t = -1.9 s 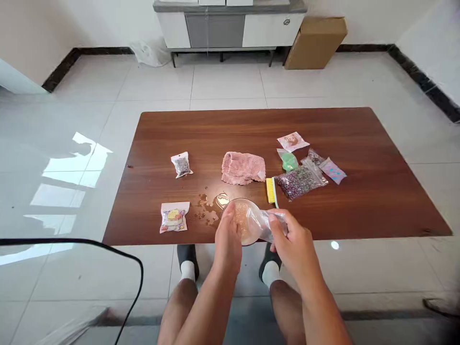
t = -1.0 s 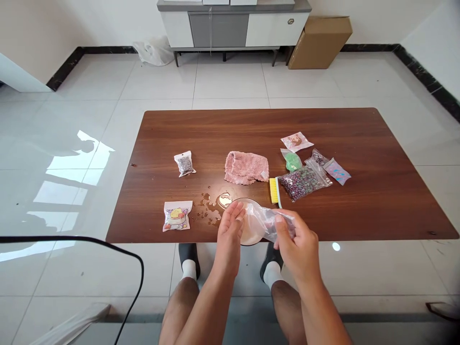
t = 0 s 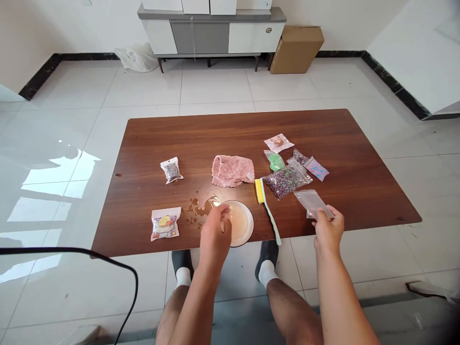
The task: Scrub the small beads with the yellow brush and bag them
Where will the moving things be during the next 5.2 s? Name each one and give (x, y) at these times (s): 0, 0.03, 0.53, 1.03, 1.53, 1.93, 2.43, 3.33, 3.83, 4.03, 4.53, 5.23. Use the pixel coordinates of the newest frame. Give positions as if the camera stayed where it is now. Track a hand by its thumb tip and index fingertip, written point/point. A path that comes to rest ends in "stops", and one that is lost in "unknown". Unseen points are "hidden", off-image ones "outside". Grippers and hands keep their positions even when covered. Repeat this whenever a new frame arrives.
green brush with yellow bristles: (266, 206) (266, 206) (266, 206) (267, 203) (267, 203) (258, 217) (235, 230) (228, 254) (224, 254) (222, 258) (215, 259) (219, 251)
handful of small translucent beads: (237, 226) (237, 226) hidden hidden hidden (228, 226) (226, 229) (222, 235) (222, 234) (221, 234) (220, 234) hidden
left hand: (226, 217)/(230, 209) (229, 219)/(234, 211) (235, 224)/(239, 220) (236, 219)/(242, 220) (230, 205)/(227, 216) (228, 203)/(230, 199) (216, 204)/(225, 197) (222, 213)/(228, 200) (222, 213)/(233, 204) (208, 212)/(221, 201) (214, 210)/(226, 203) (206, 215)/(222, 205)
right hand: (320, 207)/(327, 205) (318, 208)/(327, 206) (272, 216)/(275, 202) (270, 218)/(266, 211) (270, 218)/(268, 207) (265, 232)/(259, 215) (245, 248)/(232, 227) (244, 248)/(240, 220) (238, 247)/(236, 220) (235, 259)/(228, 231) (241, 250)/(237, 221) (232, 258)/(227, 229)

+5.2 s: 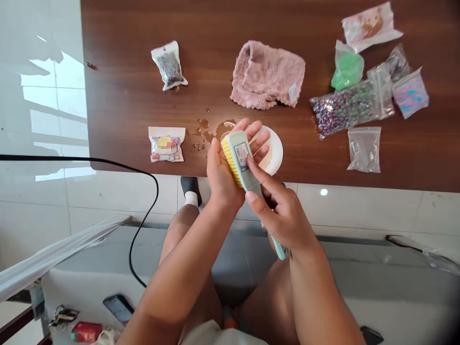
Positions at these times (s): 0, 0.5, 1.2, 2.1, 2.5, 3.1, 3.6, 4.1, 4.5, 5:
green brush with yellow bristles: (251, 182) (251, 179) (252, 176) (253, 171) (246, 180) (253, 175) (248, 180) (254, 175) (256, 181) (242, 186)
handful of small translucent beads: hidden hidden hidden hidden hidden (228, 163) (227, 162) (227, 161) (231, 168) (220, 175)
left hand: (217, 136)/(246, 121) (216, 136)/(251, 120) (224, 136)/(252, 127) (227, 138)/(258, 130) (218, 138)/(240, 124) (223, 139)/(247, 129) (220, 139)/(242, 127) (224, 137)/(245, 127) (224, 139)/(241, 130) (223, 154)/(229, 141)
right hand: (247, 194)/(246, 159) (250, 196)/(249, 160) (252, 192)/(248, 156) (254, 191)/(250, 156) (247, 196)/(241, 159) (250, 191)/(248, 154) (249, 195)/(242, 162) (253, 192)/(251, 156) (250, 194)/(251, 157) (237, 199)/(237, 165)

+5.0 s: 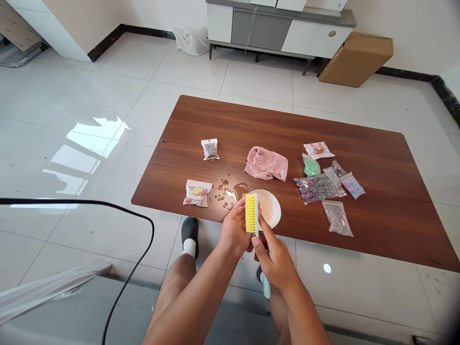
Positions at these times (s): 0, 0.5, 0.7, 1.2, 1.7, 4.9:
green brush with yellow bristles: (256, 230) (299, 207) (295, 206) (295, 210) (308, 204) (308, 204)
pink cloth: (266, 164) (266, 164) (266, 164) (266, 164) (266, 164) (271, 226)
left hand: (244, 206)/(249, 197) (235, 197)/(242, 194) (246, 200)/(247, 192) (246, 202)/(244, 206) (249, 200)/(252, 196) (310, 255)/(305, 216)
right hand: (253, 239)/(253, 214) (299, 214)/(295, 214) (299, 215)/(295, 215) (300, 217)/(302, 209) (303, 216)/(300, 206) (299, 226)/(277, 205)

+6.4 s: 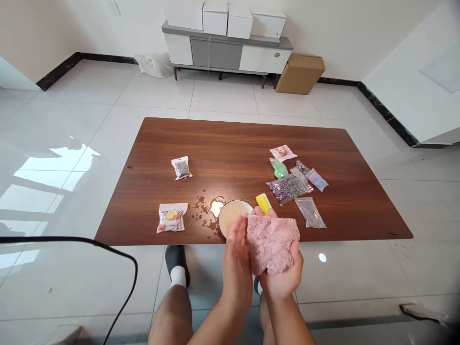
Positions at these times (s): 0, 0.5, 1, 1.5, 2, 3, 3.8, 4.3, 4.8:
pink cloth: (272, 243) (274, 243) (275, 243) (252, 244) (267, 236) (251, 173) (247, 176) stops
handful of small translucent beads: hidden (238, 246) (237, 247) (237, 245) (236, 244) (226, 242) hidden hidden hidden
left hand: (232, 230)/(240, 216) (232, 228)/(243, 218) (228, 228)/(240, 218) (230, 227)/(241, 219) (230, 226)/(238, 216) (217, 224)/(216, 223) unknown

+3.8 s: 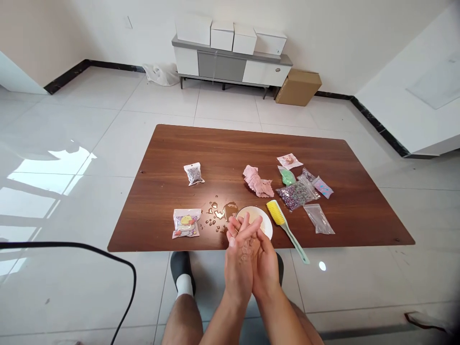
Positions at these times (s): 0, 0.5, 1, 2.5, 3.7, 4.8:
clear plastic zip bag: (318, 218) (318, 218) (318, 218) (262, 230) (259, 245) (259, 234)

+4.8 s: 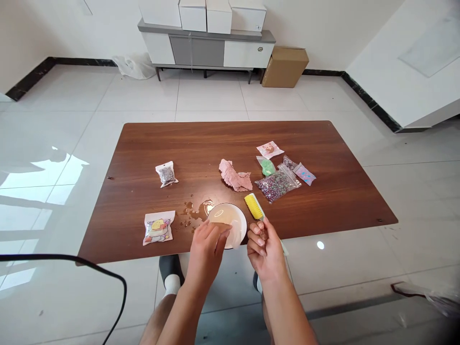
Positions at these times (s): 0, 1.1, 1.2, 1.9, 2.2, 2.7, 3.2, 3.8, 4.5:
clear plastic zip bag: (231, 233) (228, 241) (229, 244) (228, 248) (228, 248) (234, 263) (247, 262) (250, 260) (252, 266)
handful of small translucent beads: hidden hidden hidden hidden (258, 255) (274, 283) (271, 255) (279, 256) (281, 259)
left hand: (225, 232)/(231, 231) (214, 233)/(221, 237) (218, 237)/(223, 236) (236, 264)/(231, 237) (232, 263)/(231, 237) (238, 281)/(240, 251) (256, 282)/(250, 252) (254, 278)/(251, 252) (257, 284)/(253, 255)
right hand: (262, 217)/(261, 227) (236, 241)/(250, 256) (238, 242)/(252, 256) (252, 226)/(256, 245) (250, 236)/(247, 239) (258, 255)/(252, 251) (278, 236)/(275, 233) (287, 239)/(284, 237) (289, 240)/(281, 241)

